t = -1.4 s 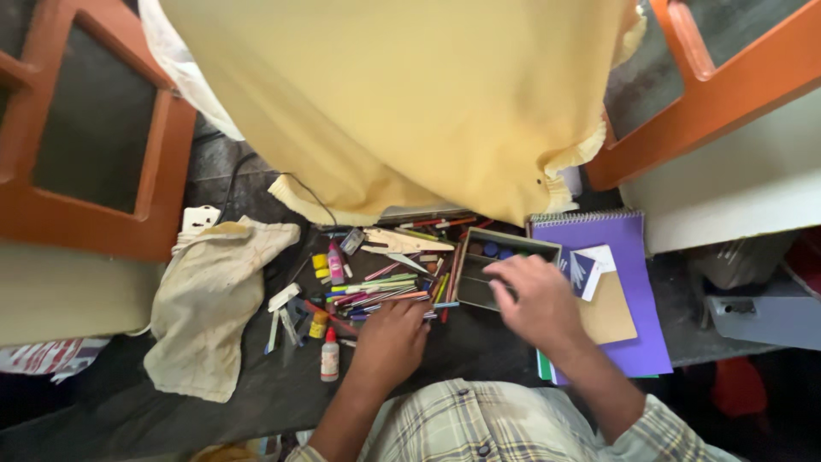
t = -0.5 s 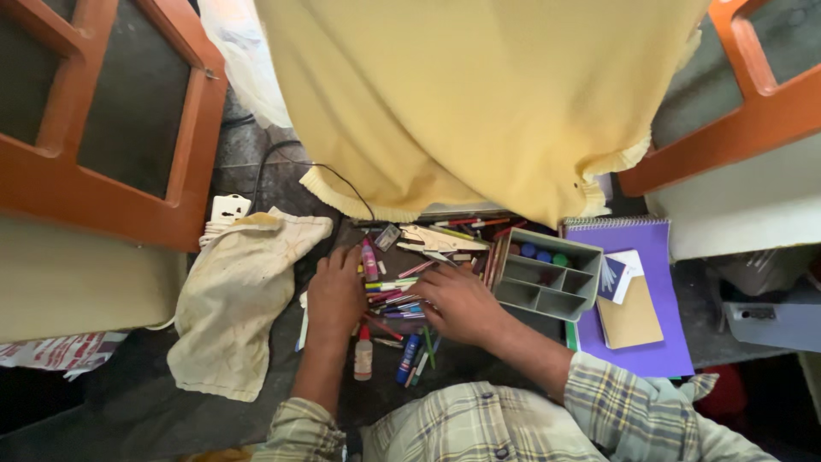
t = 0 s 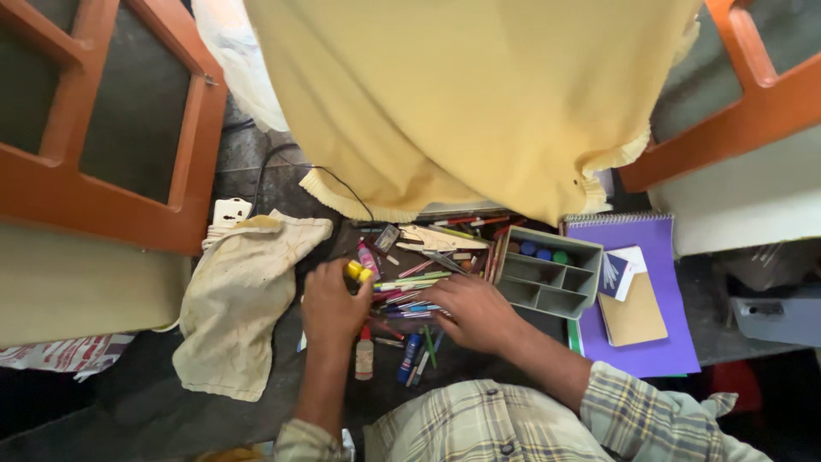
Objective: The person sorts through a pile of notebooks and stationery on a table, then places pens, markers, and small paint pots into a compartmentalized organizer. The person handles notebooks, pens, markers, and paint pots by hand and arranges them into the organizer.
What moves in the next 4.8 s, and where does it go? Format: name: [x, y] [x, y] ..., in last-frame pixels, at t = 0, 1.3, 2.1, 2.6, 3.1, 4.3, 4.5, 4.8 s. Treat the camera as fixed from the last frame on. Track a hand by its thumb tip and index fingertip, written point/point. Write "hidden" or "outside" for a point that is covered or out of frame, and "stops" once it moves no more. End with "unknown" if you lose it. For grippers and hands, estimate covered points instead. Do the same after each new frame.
yellow paint pot with yellow lid: [358, 272] [600, 263] [578, 266] stops
left hand: [372, 279]/[347, 264] [572, 283]/[583, 260] [546, 292]/[570, 274] [484, 336]/[486, 307] [410, 335]/[402, 320] [378, 359]/[357, 367] [375, 366]/[353, 369] [368, 356]/[348, 348]
right hand: [436, 319]/[420, 298] [611, 270]/[614, 252] [611, 274]/[616, 244] [510, 316]/[504, 300] [471, 350]/[464, 332] [474, 359]/[466, 341] stops

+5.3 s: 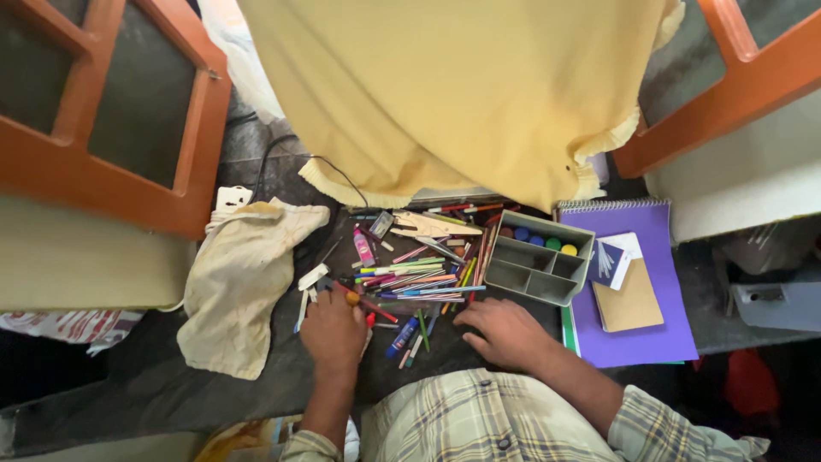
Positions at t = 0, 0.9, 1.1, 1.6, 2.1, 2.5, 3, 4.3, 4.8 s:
yellow paint pot with orange lid: [351, 298] [500, 283] [510, 282] [531, 287] [582, 276] [576, 276] [569, 276] stops
left hand: [359, 307]/[337, 288] [511, 291]/[511, 263] [517, 288]/[519, 260] [503, 305]/[507, 277] [556, 289]/[578, 270] [543, 289]/[571, 265] [534, 296]/[567, 275] [372, 343]/[362, 316] [409, 357]/[392, 348]
right hand: [466, 342]/[460, 326] [520, 298]/[521, 275] [529, 294]/[531, 269] [550, 294]/[551, 269] [593, 285]/[602, 266] [580, 290]/[584, 264] [604, 281]/[607, 259] [460, 317]/[454, 306] [461, 327]/[453, 311]

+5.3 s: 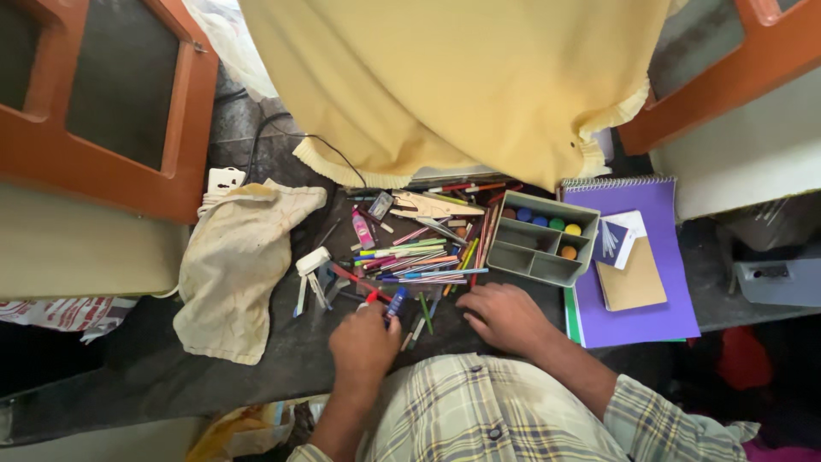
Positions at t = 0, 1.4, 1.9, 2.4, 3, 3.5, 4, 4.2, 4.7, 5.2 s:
blue glue stick: [395, 304] [408, 324] stops
striped pen with purple cap: hidden hidden [440, 287] [506, 264] [528, 213] [502, 218] [507, 212] stops
left hand: [396, 320]/[381, 318] [389, 314]/[380, 309] [454, 300]/[449, 290] [507, 276]/[511, 259] [478, 262]/[478, 249] [476, 260]/[476, 248] [444, 275]/[443, 265] [408, 281]/[405, 269] [396, 276]/[390, 265] [376, 270]/[370, 261]
right hand: [469, 319]/[463, 306] [455, 288]/[452, 281] [462, 312]/[460, 300] [516, 273]/[515, 259] [545, 203]/[546, 194] [511, 220]/[515, 199] [530, 225]/[528, 207] [494, 262]/[488, 247] [452, 264]/[446, 250] [455, 271]/[454, 265]

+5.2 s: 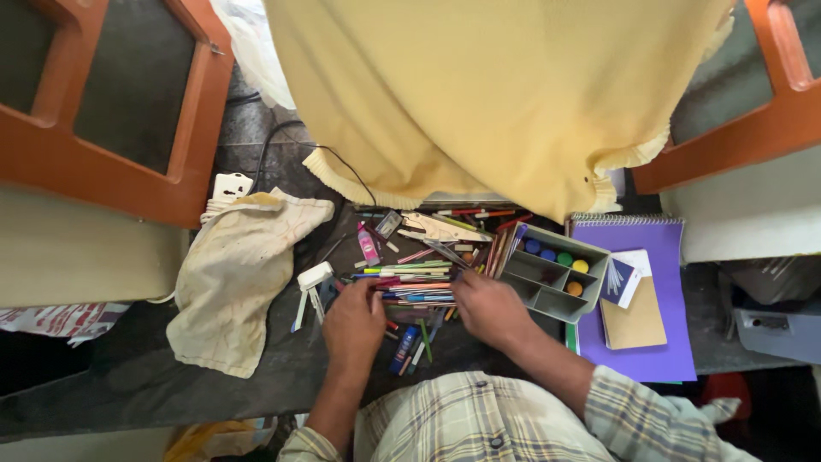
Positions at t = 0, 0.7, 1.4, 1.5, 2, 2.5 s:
striped pen with dark cap: hidden [498, 278] [526, 250] [526, 257] [508, 271] [535, 254]
left hand: [377, 293]/[373, 283] [482, 271]/[482, 263] [484, 297]/[483, 284] [484, 298]/[483, 284] [482, 298]/[480, 283] [484, 303]/[484, 290]
right hand: [458, 300]/[457, 293] [509, 294]/[510, 282] [525, 263]/[532, 252] [524, 264]/[531, 252] [516, 278]/[522, 259] [526, 261]/[533, 252]

